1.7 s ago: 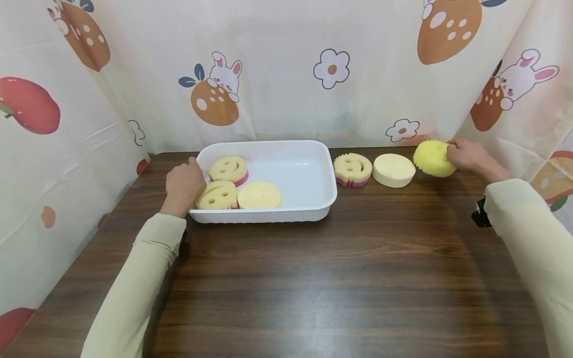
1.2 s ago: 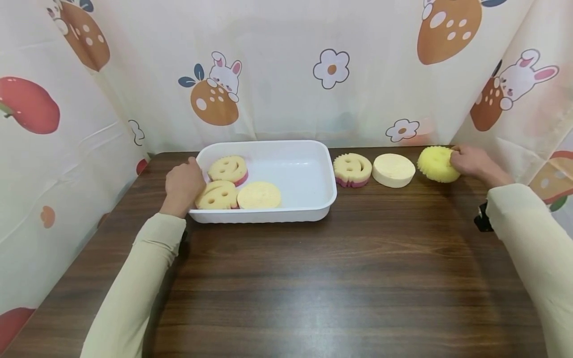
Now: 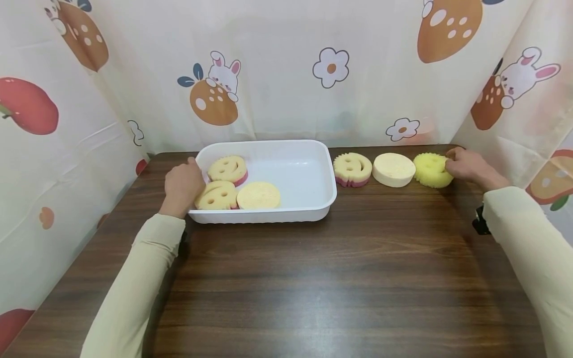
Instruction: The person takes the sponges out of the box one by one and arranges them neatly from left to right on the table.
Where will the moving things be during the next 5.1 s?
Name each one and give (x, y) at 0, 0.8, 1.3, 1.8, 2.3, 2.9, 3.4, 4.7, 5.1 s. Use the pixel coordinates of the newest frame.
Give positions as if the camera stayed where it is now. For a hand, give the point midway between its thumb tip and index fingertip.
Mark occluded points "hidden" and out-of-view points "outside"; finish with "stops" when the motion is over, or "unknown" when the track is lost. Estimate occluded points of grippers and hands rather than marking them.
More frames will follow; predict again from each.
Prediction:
bright yellow scalloped sponge: (433, 170) (429, 174) (425, 174) (426, 173) (419, 171) stops
right hand: (454, 155) (454, 156) (454, 157) (450, 153) (448, 149) (435, 143) (427, 139) (397, 136) (387, 136)

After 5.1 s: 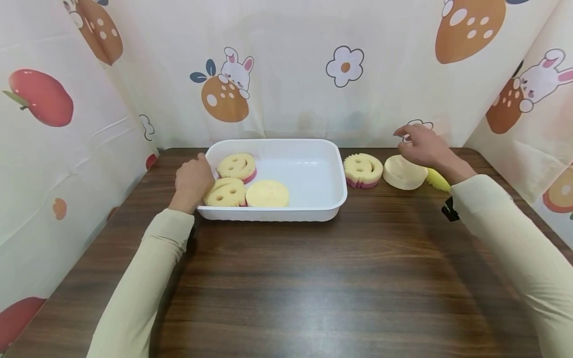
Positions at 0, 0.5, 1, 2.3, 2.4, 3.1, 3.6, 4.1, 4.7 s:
right hand: (400, 137) (386, 135) (375, 133) (343, 127) (340, 128) (320, 127) (305, 124) (289, 127) (276, 132)

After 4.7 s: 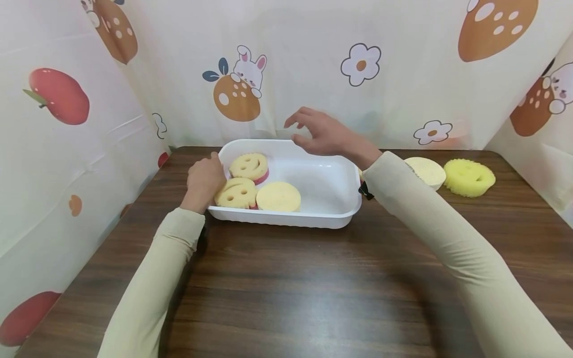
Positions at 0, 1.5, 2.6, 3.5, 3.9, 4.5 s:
right hand: (288, 133) (267, 153) (265, 169) (266, 188) stops

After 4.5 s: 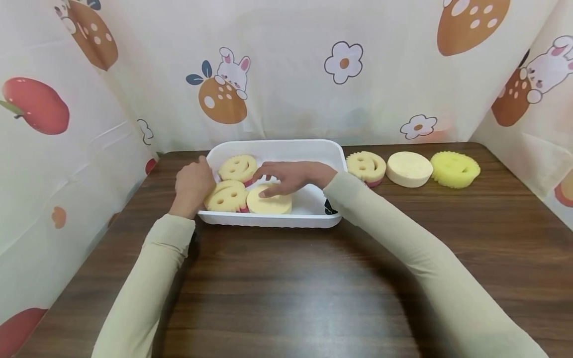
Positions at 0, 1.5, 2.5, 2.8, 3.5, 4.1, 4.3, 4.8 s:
right hand: (254, 192) (256, 195) (261, 197) (261, 198) (260, 193) (259, 190) (259, 188) (264, 180)

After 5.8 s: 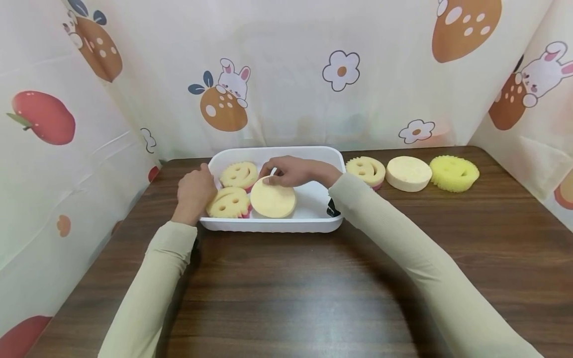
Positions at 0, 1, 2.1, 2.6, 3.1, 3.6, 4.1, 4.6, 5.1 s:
plain pale yellow round sponge: (273, 197) (272, 187) (281, 178) (289, 175) (297, 172) (309, 166) (319, 165) (329, 167) (340, 167)
right hand: (262, 182) (261, 171) (270, 162) (279, 158) (288, 151) (300, 145) (310, 143) (320, 143) (331, 143)

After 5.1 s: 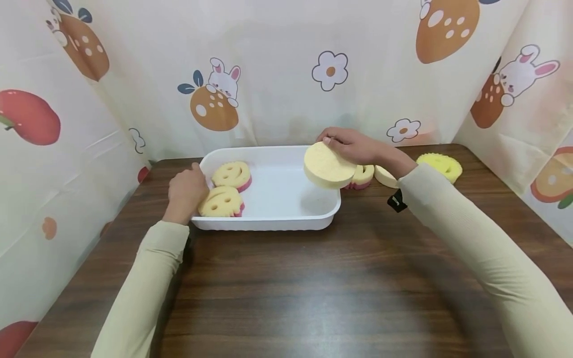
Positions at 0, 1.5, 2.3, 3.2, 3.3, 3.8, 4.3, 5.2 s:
plain pale yellow round sponge: (329, 165) (356, 178) (367, 186) (369, 197) (368, 198) (363, 203) stops
right hand: (321, 142) (349, 154) (361, 162) (361, 175) (361, 176) (356, 182) (353, 185) (351, 191)

